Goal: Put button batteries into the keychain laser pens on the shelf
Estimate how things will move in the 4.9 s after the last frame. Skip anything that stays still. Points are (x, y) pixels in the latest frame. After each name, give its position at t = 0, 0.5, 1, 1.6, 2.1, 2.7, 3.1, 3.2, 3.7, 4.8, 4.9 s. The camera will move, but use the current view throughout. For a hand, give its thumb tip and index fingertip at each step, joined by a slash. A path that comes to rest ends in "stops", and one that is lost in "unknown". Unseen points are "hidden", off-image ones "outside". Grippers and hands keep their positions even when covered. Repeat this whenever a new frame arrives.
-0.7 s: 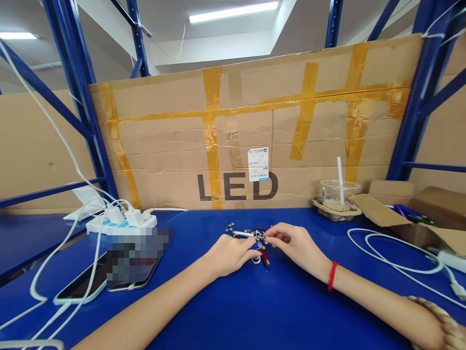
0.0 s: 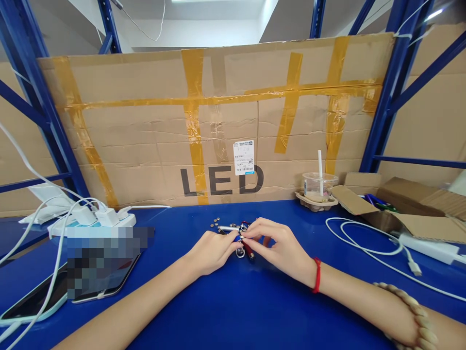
left hand: (240, 242)/(238, 239) (241, 245)/(239, 240) (239, 237)/(238, 237) (243, 245)/(241, 244) (247, 253)/(239, 246) (245, 251)/(238, 247) (246, 252)/(239, 248) (246, 252)/(238, 248) (245, 254)/(238, 248) (241, 244)/(239, 243) (241, 244)/(240, 242)
right hand: (247, 240)/(241, 241) (246, 243)/(245, 250) (252, 238)/(247, 233) (253, 241)/(248, 243) (253, 243)/(251, 243) (253, 242)/(254, 240) (254, 241)/(258, 245) (253, 241)/(257, 245) (252, 243)/(254, 244) (252, 234)/(251, 238) (251, 231)/(248, 233)

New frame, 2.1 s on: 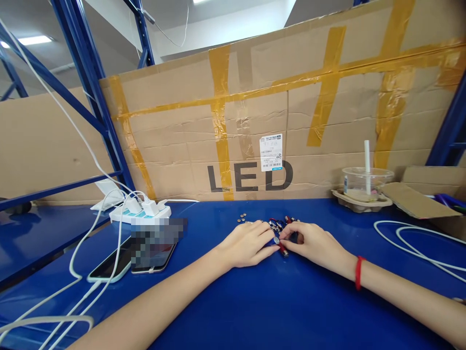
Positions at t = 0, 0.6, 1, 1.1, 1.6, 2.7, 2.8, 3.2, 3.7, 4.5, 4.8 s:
left hand: (279, 250)/(270, 243) (277, 247)/(269, 243) (278, 249)/(270, 244) (278, 249)/(270, 244) (278, 251)/(269, 244) (272, 241)/(269, 240) (272, 240)/(271, 239) (277, 247)/(270, 244) (273, 240)/(265, 238) (269, 234)/(261, 237) (268, 234)/(259, 239)
right hand: (285, 241)/(282, 241) (285, 240)/(285, 238) (286, 239)/(290, 244) (285, 239)/(289, 243) (284, 240)/(285, 242) (284, 231)/(283, 235) (283, 229)/(280, 231) (282, 243)/(278, 241) (282, 236)/(278, 236) (287, 239)/(280, 239) (284, 238)/(281, 241)

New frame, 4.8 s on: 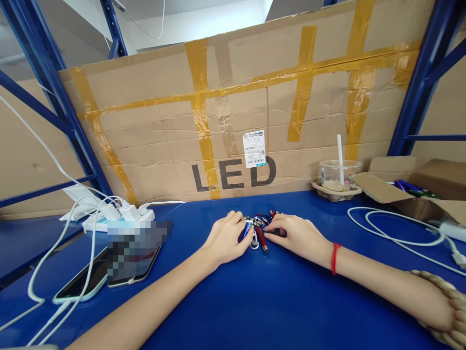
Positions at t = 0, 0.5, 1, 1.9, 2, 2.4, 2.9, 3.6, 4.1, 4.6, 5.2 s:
blue keychain laser pen: (245, 230) (244, 232) (251, 238) (250, 241) (243, 232) (232, 218) (236, 215) (253, 226) (255, 230) (259, 239) (257, 232)
left hand: (252, 229)/(244, 235) (254, 230)/(245, 234) (259, 240)/(254, 238) (255, 240)/(248, 241) (246, 227)/(241, 235) (236, 213)/(234, 221) (240, 213)/(237, 220) (259, 232)/(257, 224) (257, 234)/(256, 230) (260, 243)/(261, 236) (255, 235)/(262, 227)
right hand: (268, 232)/(265, 235) (269, 233)/(267, 235) (264, 224)/(260, 223) (262, 220)/(261, 221) (264, 217)/(264, 219) (274, 215)/(272, 213) (264, 225)/(257, 223) (271, 218)/(265, 217) (264, 229)/(264, 229) (265, 241)/(266, 239) (263, 232)/(265, 236)

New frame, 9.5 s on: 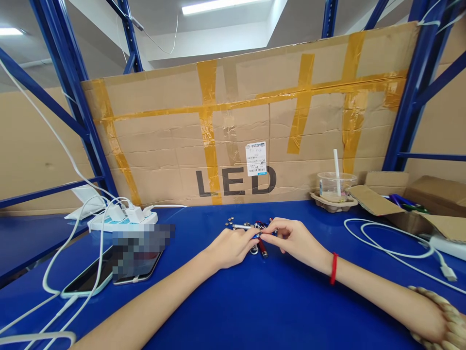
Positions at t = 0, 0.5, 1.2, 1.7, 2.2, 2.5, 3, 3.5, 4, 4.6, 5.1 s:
left hand: (256, 241)/(259, 232) (257, 242)/(263, 233) (259, 247)/(259, 243) (259, 243)/(258, 237) (257, 240)/(261, 234) (257, 242)/(258, 237) (257, 245)/(258, 239) (258, 244)/(259, 238) (258, 244)/(259, 237) stops
right hand: (263, 236)/(264, 238) (264, 237)/(266, 240) (262, 242)/(270, 249) (263, 237)/(269, 247) stops

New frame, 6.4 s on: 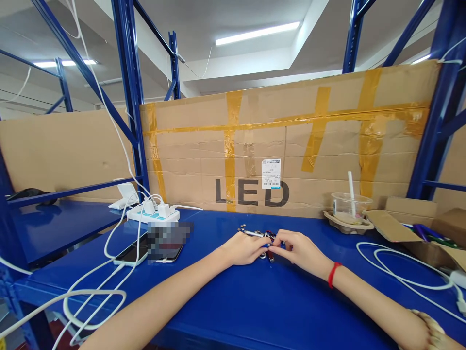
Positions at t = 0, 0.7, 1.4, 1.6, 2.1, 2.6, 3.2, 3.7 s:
right hand: (270, 247)/(277, 252) (270, 247)/(277, 252) (270, 247)/(271, 246) (272, 242)/(269, 240) (272, 243)/(271, 244) stops

